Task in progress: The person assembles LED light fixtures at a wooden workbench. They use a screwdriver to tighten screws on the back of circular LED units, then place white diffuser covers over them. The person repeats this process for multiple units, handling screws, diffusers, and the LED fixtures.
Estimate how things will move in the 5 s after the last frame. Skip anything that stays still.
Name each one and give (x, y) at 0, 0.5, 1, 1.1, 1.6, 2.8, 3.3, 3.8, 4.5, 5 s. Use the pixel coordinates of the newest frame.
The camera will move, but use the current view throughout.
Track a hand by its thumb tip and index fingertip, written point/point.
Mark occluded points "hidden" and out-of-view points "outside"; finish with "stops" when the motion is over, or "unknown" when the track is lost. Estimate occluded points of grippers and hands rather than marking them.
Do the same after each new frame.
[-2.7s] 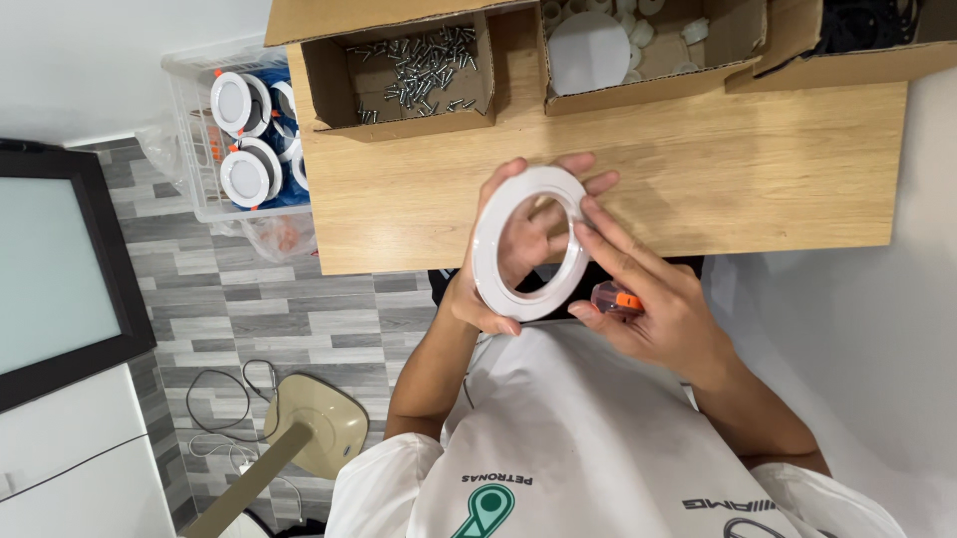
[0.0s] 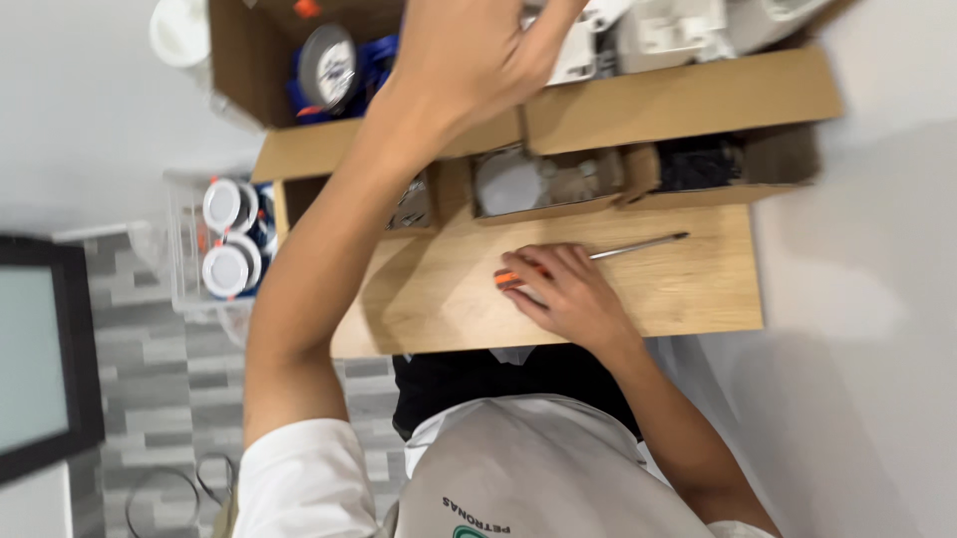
orange-handled screwdriver: (589, 259) (584, 274) (527, 275) (515, 271) (584, 286) (603, 255) stops
grey LED housing with orange clips: (238, 265) (238, 265) (238, 265) (238, 265) (239, 263) (360, 352) (496, 344) (495, 297) (479, 296) (526, 298)
white round diffuser cover: (224, 271) (224, 271) (224, 271) (224, 271) (228, 271) (324, 369) (475, 352) (473, 288) (457, 298) (403, 300)
right hand: (509, 294)/(510, 268) (510, 302)/(511, 278) (465, 269)/(469, 253) (450, 263)/(457, 240) (538, 289)/(549, 272) (396, 423)/(397, 326) (499, 370)/(490, 317) (478, 327)/(487, 295) (473, 309)/(472, 280) (558, 289)/(537, 276)

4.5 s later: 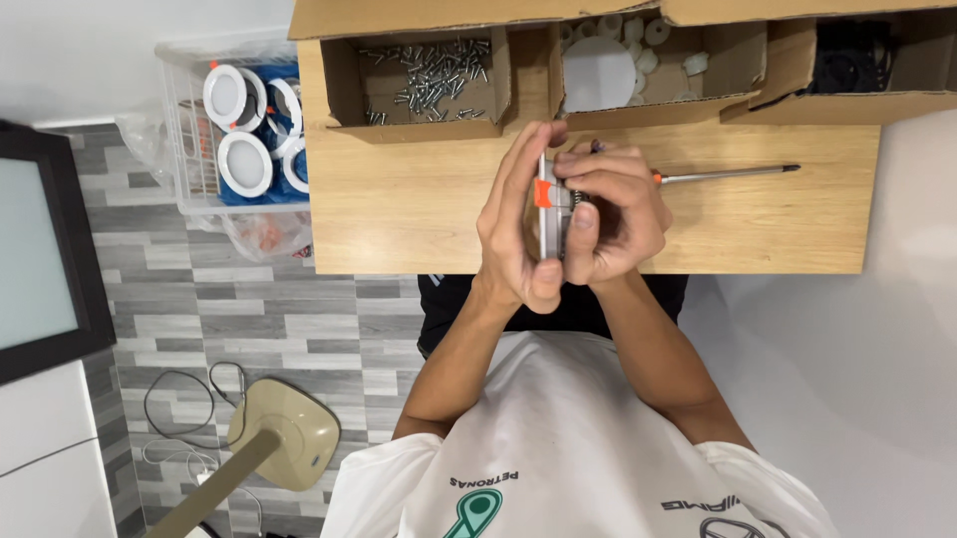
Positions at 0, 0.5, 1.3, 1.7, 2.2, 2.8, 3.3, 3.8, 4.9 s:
orange-handled screwdriver: (680, 178) (680, 178) (680, 178) (680, 178) (680, 178) (711, 175) (781, 264) (749, 243) (739, 232)
grey LED housing with orange clips: (570, 209) (623, 215) (622, 248) (592, 259) (561, 256) (562, 246) (571, 243) stops
white round diffuser cover: (544, 209) (465, 211) stops
left hand: (556, 276)/(541, 140) (389, 213)/(467, 137) (412, 220)/(398, 176) (605, 358)/(544, 223) (598, 295)/(544, 217) (603, 277)/(544, 217) (609, 273)/(555, 215) stops
right hand: (579, 221)/(570, 187) (688, 202)/(650, 187) (679, 214)/(646, 219) (638, 216)/(607, 222) (627, 215)/(626, 192) (672, 183)/(683, 158) (879, 275)/(856, 233) (774, 239)/(784, 231) (749, 225)/(774, 212)

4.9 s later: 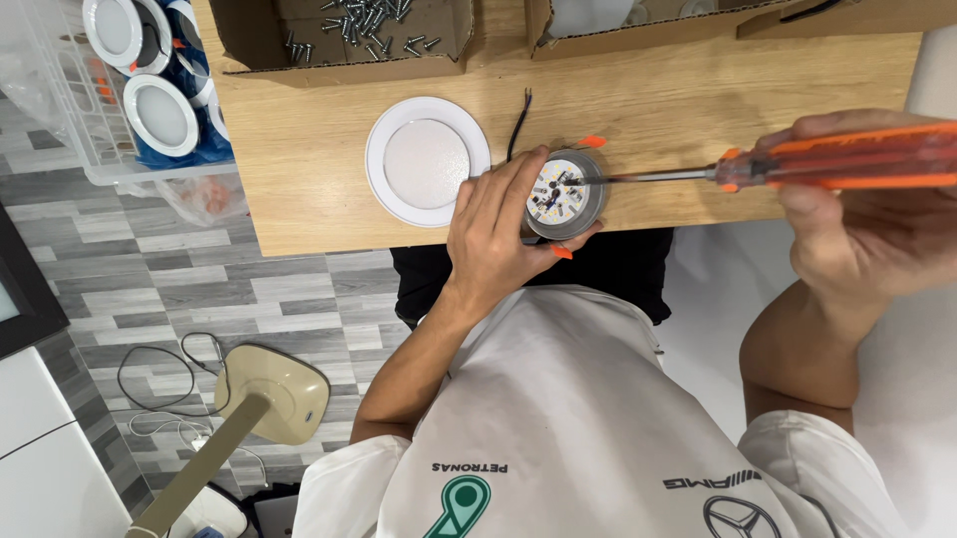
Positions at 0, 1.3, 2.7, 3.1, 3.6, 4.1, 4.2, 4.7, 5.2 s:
orange-handled screwdriver: (755, 170) (710, 204) (720, 216) (706, 237) (689, 259) (701, 249) (703, 257) (727, 220) (715, 219)
right hand: (788, 171)/(816, 152) (839, 213)/(727, 196) (900, 195)/(749, 217) (809, 265)/(727, 228) (825, 296)/(709, 256) (855, 264)/(727, 242) (810, 290)/(732, 257) (742, 236)/(772, 197) (724, 238)/(736, 197)

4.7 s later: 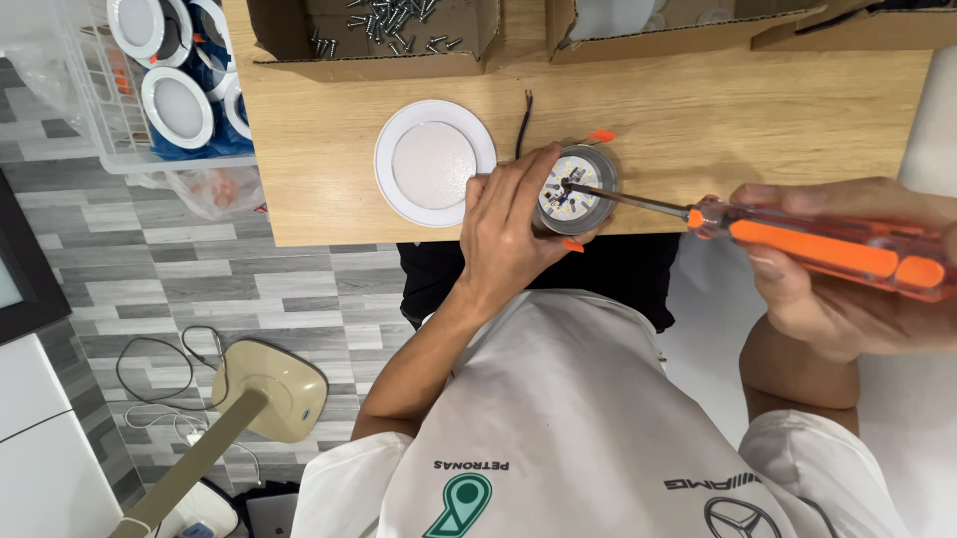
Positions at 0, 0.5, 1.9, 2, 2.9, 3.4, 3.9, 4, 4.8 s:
orange-handled screwdriver: (740, 224) (727, 224) (671, 245) (671, 241) (708, 230) (790, 226) (753, 225) (761, 214) (753, 218)
right hand: (755, 240)/(786, 201) (736, 242)/(749, 203) (775, 269)/(673, 243) (778, 252)/(673, 235) (849, 225)/(703, 216) outside/(923, 253) (842, 276)/(812, 196) (851, 273)/(828, 186) (844, 270)/(828, 189)

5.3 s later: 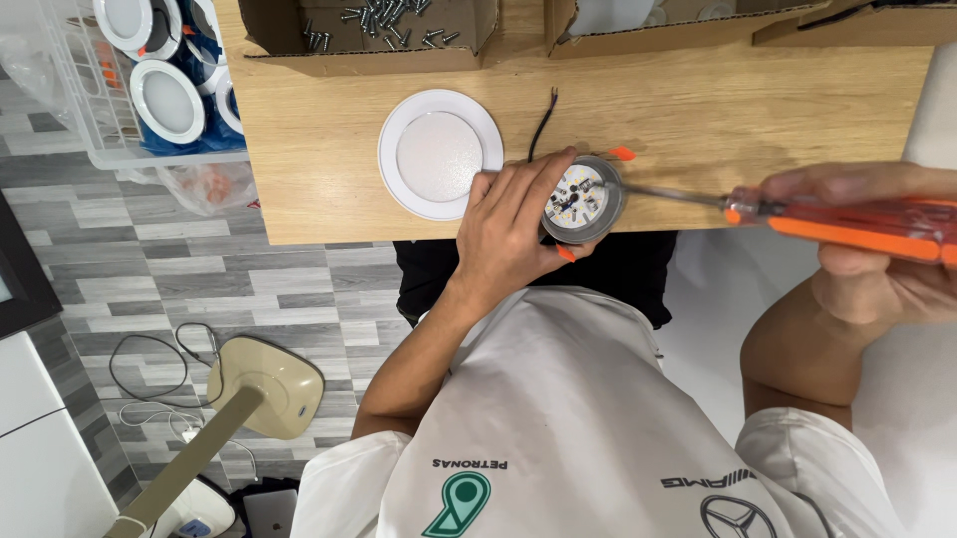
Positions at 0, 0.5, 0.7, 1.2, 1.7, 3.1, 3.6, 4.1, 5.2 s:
orange-handled screwdriver: (770, 211) (769, 225) (770, 225) (804, 249) (743, 208) (704, 266) (707, 279) (723, 326) (697, 254)
grey LED housing with orange clips: (579, 199) (579, 200) (580, 199) (579, 199) (584, 218) (593, 253) (595, 264) (605, 315) (619, 312)
left hand: (602, 226)/(574, 164) (603, 230)/(573, 164) (605, 226)/(574, 164) (604, 226)/(571, 164) (611, 270)/(579, 179) (588, 325)/(537, 242) (588, 342)/(545, 271) (591, 350)/(524, 349) (594, 356)/(549, 336)
right hand: (847, 253)/(839, 180) (864, 267)/(827, 189) (854, 263)/(825, 184) outside/(914, 182) (702, 205)/(697, 149) (628, 285)/(674, 243) (636, 287)/(682, 259) (662, 343)/(739, 316) (661, 258)/(641, 240)

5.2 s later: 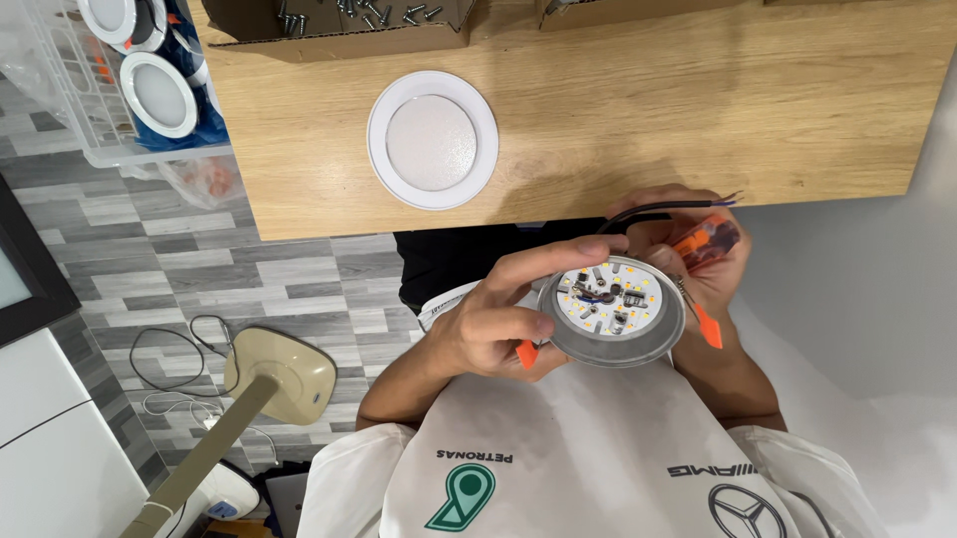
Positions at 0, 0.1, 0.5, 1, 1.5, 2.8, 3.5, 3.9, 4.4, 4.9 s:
orange-handled screwdriver: (694, 247) (703, 242) (725, 237) (718, 250) (716, 249) (718, 273) (719, 273) (714, 314) (700, 361) (693, 358)
grey LED housing with orange clips: (612, 309) (613, 311) (613, 306) (568, 236) (589, 283) (633, 334) (635, 337) (586, 352) (561, 335) (555, 340)
left hand: (585, 356)/(537, 338) (588, 356)/(541, 339) (588, 357)/(546, 328) (525, 270)/(553, 257) (587, 359)/(560, 297) (599, 404)/(543, 335) (599, 403)/(544, 337) (552, 421)/(531, 296) (486, 331)/(584, 274) (481, 335)/(578, 284)
right hand: (655, 253)/(637, 231) (667, 243)/(657, 214) (685, 227)/(695, 215) (706, 238)/(717, 215) (733, 232)/(733, 221) (780, 270)/(762, 259) (781, 272)/(763, 262) (733, 316)/(740, 310) (724, 391)/(731, 410) (724, 410)/(725, 405)

